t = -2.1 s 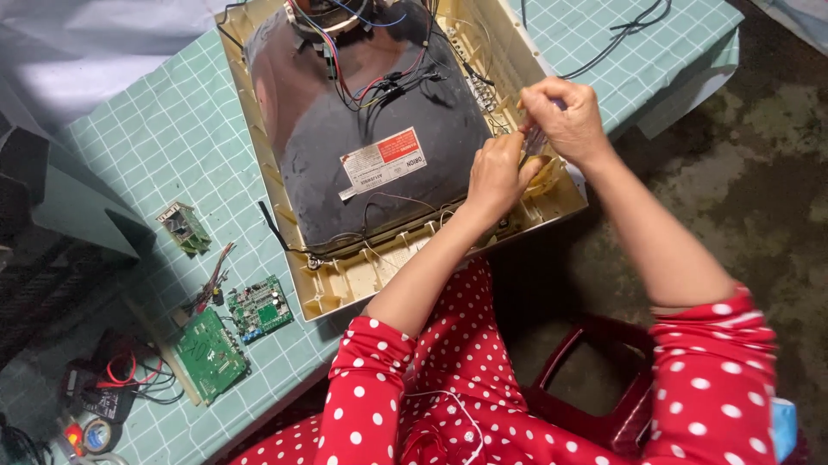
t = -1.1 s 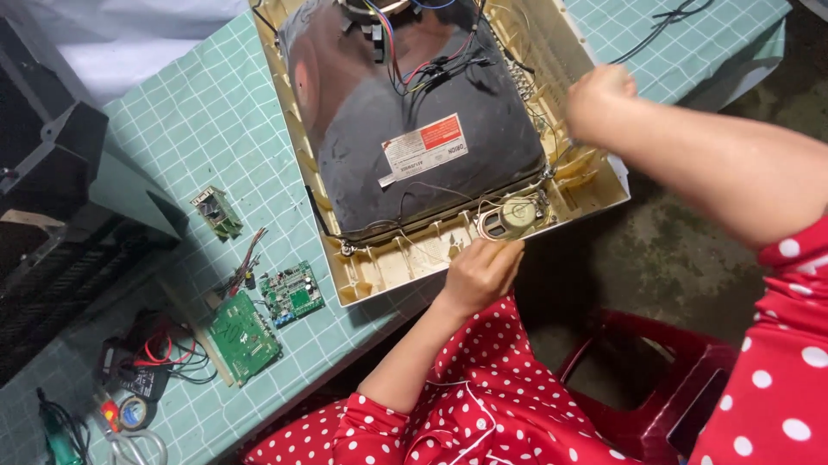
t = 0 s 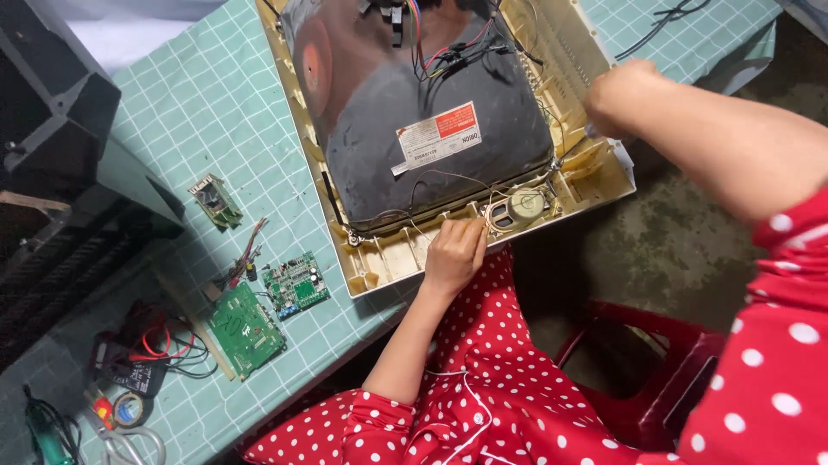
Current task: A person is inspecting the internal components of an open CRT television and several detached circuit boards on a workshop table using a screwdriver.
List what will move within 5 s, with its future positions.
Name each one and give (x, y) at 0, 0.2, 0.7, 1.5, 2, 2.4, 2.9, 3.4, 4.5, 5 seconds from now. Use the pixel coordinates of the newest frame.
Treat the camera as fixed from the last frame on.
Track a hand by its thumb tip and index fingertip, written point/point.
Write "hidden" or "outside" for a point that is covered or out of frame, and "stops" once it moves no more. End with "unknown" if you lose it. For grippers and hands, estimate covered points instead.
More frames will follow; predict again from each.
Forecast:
screwdriver with clear purple handle: (585, 137) (581, 141) (577, 142) (572, 137) (577, 140) (587, 137) (586, 135) (587, 132) (582, 138) (567, 144)
right hand: (614, 125)/(613, 113) (616, 134)/(600, 111) (589, 113)/(619, 126) (583, 119)/(599, 96) (612, 99)/(620, 122) (609, 121)/(620, 117) (592, 119)/(622, 114) (617, 123)/(618, 116) (610, 132)/(602, 113) (571, 120)/(595, 112)

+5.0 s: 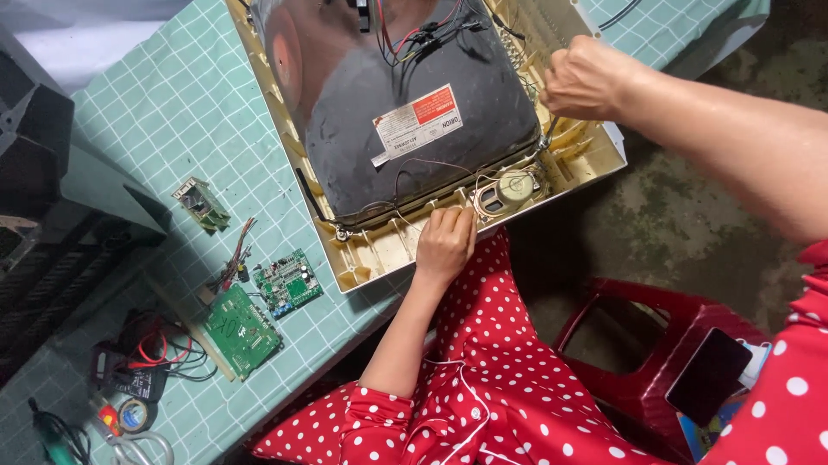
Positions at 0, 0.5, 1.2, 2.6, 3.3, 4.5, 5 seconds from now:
screwdriver with clear purple handle: (555, 120) (567, 116) (566, 112) (584, 105) (585, 110) (588, 108) (593, 110)
right hand: (558, 94)/(582, 85) (586, 87)/(603, 96) (558, 111)/(554, 109) (592, 47)/(584, 45) (579, 107)/(586, 101) (590, 61)/(591, 67) (609, 58)/(608, 72)

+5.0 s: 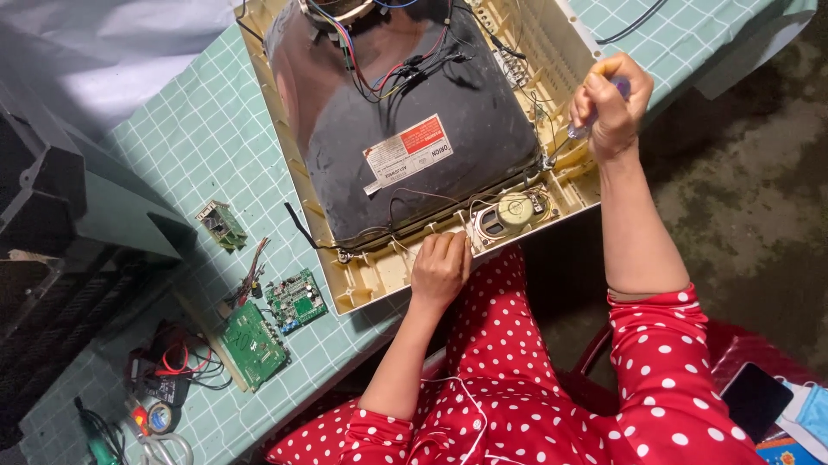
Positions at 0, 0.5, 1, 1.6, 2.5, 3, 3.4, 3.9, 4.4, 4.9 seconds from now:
screwdriver with clear purple handle: (577, 129) (605, 153) (556, 222) (381, 262) (318, 260) (314, 256) (309, 261) (317, 259) (317, 272) (321, 263)
left hand: (467, 239)/(464, 234) (463, 240)/(461, 238) (408, 319)/(405, 311) (360, 314)/(339, 301) (357, 315)/(345, 302) (357, 313)/(348, 302) (357, 310)/(348, 301) (360, 307)/(350, 299) (357, 311)/(346, 301) (365, 309)/(351, 299)
right hand: (590, 77)/(591, 90) (712, 101)/(679, 109) (638, 182)/(613, 182) (418, 233)/(413, 233) (321, 236)/(332, 242) (305, 241)/(317, 241) (291, 262)/(299, 247) (302, 259)/(313, 246) (304, 272)/(320, 260) (306, 254)/(326, 247)

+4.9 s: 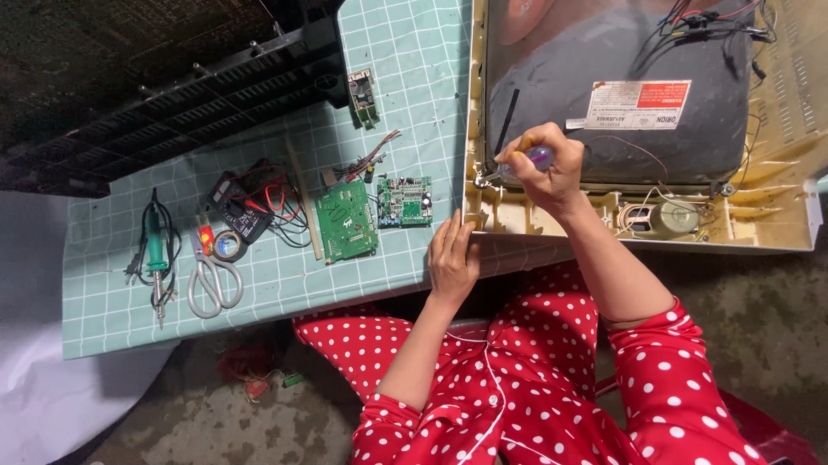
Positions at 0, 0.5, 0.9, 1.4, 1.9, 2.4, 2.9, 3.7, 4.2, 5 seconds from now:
right hand: (506, 151)/(521, 155) (510, 144)/(523, 149) (515, 140)/(528, 148) (516, 140)/(527, 148) (516, 136)/(528, 146) (503, 144)/(514, 149) (477, 165)/(491, 159) (508, 145)/(526, 143) (513, 143)/(531, 144) (521, 138)/(537, 139)

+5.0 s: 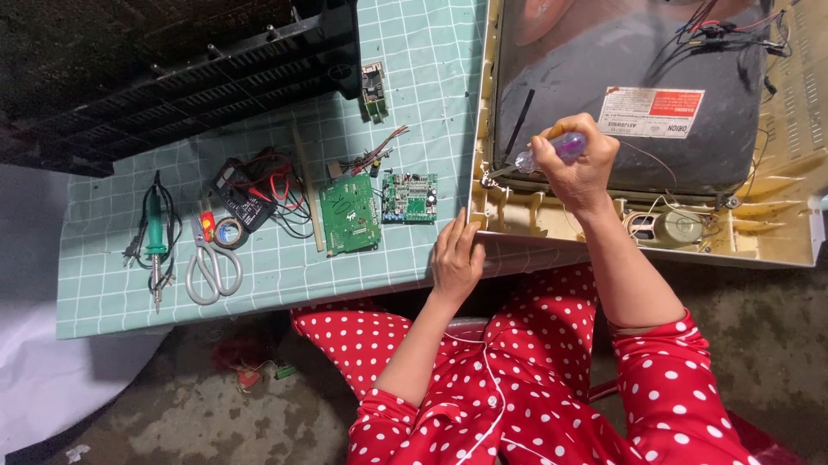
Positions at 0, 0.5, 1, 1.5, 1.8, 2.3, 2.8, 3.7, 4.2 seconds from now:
screwdriver with clear purple handle: (527, 161) (524, 162) (529, 159) (514, 166) (507, 156) (509, 147) stops
right hand: (534, 137)/(550, 139) (530, 137)/(547, 139) (537, 135)/(553, 138) (506, 156)/(522, 149) (495, 142)/(519, 134) (486, 148)/(494, 113) (499, 134)/(495, 135) (509, 100)/(497, 97) (495, 120)/(503, 101)

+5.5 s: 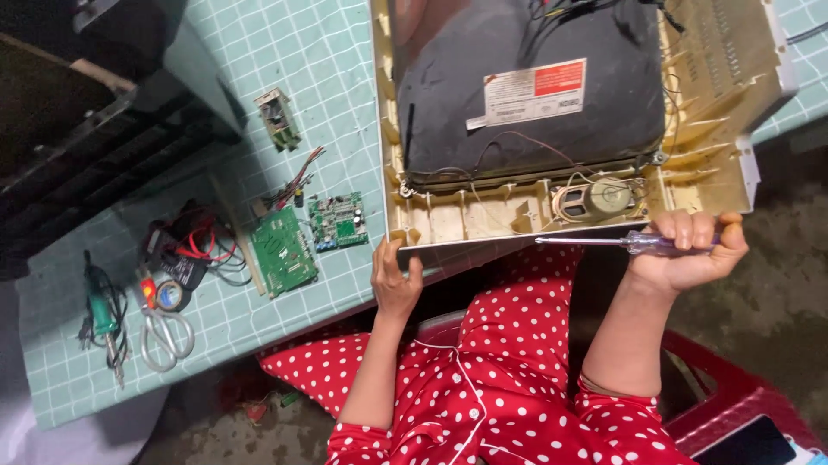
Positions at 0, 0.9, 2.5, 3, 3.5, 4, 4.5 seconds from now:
screwdriver with clear purple handle: (634, 242) (701, 235) (569, 208) (735, 273) (590, 228) (500, 237) (416, 301)
left hand: (408, 257)/(399, 243) (400, 264)/(392, 255) (402, 260)/(395, 250) (416, 258)/(405, 245) (416, 251)/(403, 237) (415, 251)/(403, 233) (421, 309)/(445, 302)
right hand: (732, 230)/(727, 224) (808, 225)/(802, 213) (668, 171)/(652, 160) (796, 265)/(782, 289) (694, 224)/(677, 225) (578, 245)/(574, 232) (426, 382)/(435, 357)

